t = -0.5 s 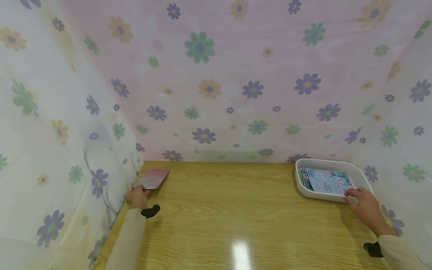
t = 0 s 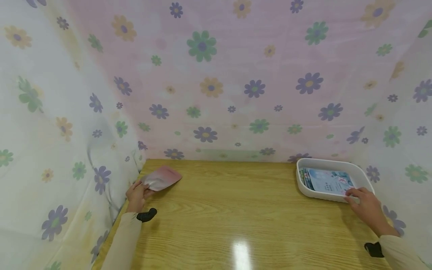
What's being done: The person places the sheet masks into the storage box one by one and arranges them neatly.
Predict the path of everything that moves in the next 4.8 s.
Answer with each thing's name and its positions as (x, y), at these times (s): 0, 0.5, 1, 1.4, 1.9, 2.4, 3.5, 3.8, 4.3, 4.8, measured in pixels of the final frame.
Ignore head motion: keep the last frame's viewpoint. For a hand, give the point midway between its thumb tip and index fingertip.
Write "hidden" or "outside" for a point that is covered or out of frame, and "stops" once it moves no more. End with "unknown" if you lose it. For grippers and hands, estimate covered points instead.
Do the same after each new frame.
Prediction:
pink and silver sheet mask packet: (161, 178) (172, 174) (186, 173) (197, 172) (215, 172) (226, 173) (258, 167) (268, 166) (285, 166) (301, 166)
left hand: (148, 183) (159, 178) (172, 176) (183, 173) (199, 171) (211, 170) (241, 164) (252, 162) (269, 160) (286, 159)

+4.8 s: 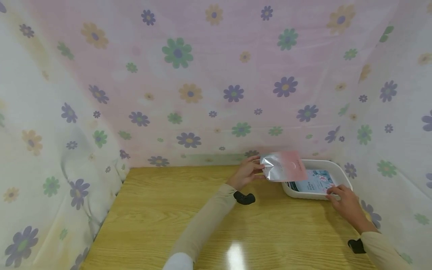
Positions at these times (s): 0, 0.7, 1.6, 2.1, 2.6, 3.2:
pink and silver sheet mask packet: (283, 167) (300, 168) (309, 177) (313, 180) stops
left hand: (268, 161) (289, 160) (300, 167) (302, 173) (303, 181) (283, 178)

